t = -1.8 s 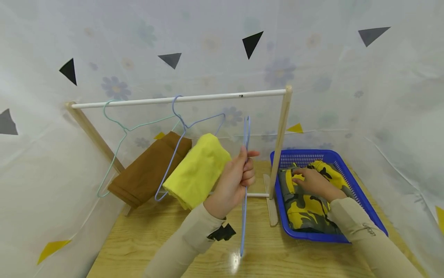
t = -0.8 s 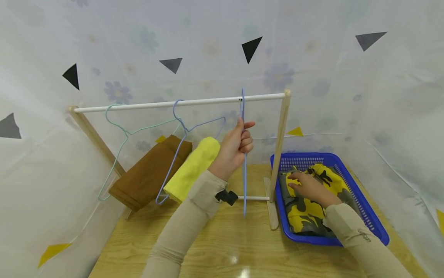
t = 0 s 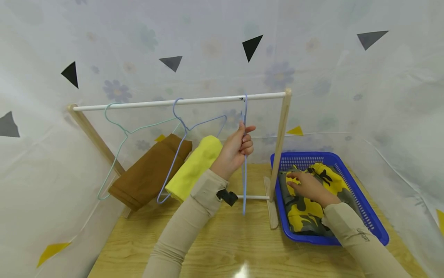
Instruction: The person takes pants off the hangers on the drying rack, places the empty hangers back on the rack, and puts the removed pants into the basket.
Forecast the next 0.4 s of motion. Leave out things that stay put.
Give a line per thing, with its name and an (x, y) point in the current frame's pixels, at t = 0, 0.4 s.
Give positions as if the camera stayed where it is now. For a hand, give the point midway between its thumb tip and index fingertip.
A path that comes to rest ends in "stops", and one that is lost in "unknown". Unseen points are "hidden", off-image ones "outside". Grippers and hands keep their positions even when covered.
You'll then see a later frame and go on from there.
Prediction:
right hand: (289, 180) (292, 171)

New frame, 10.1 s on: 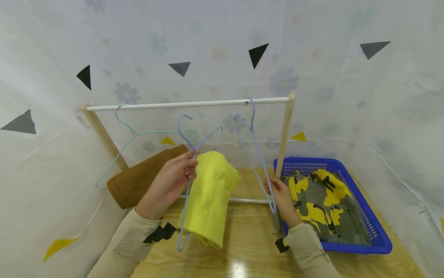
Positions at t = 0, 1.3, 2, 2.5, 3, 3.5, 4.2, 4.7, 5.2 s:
light blue wire hanger: (196, 166) (196, 168) (195, 168) (191, 168) (184, 167) (184, 168) (191, 175) (195, 181) (194, 182)
folded yellow pants: (210, 198) (209, 202) (210, 201) (212, 200) (213, 195) (212, 195) (213, 194) (218, 190) (219, 188)
left hand: (200, 156) (200, 157) (198, 156) (192, 154) (182, 151) (182, 151) (189, 153) (193, 157) (192, 158)
right hand: (269, 181) (233, 195) (225, 198) (229, 193) (234, 184) (233, 179) (230, 176) (236, 171) (240, 167)

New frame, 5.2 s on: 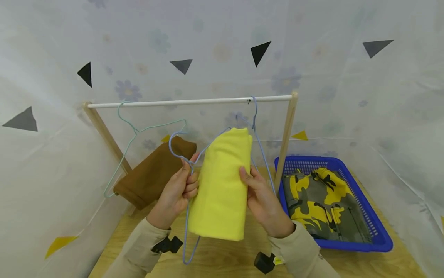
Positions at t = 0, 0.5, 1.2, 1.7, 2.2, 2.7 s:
light blue wire hanger: (196, 180) (195, 182) (192, 184) (191, 186) stops
folded yellow pants: (221, 186) (224, 185) (225, 185) (226, 184) (226, 184) (237, 178)
left hand: (194, 156) (193, 160) (186, 169) (192, 171) (188, 180) (193, 175)
right hand: (242, 165) (246, 165) (248, 162) (253, 158) (255, 159) (275, 157)

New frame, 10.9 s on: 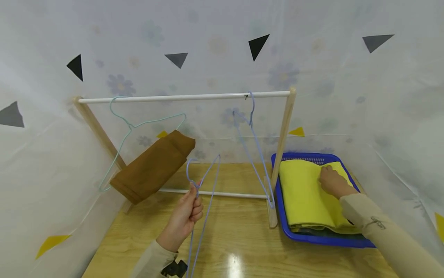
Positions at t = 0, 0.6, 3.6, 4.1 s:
right hand: (317, 175) (296, 181) (317, 189) (310, 183)

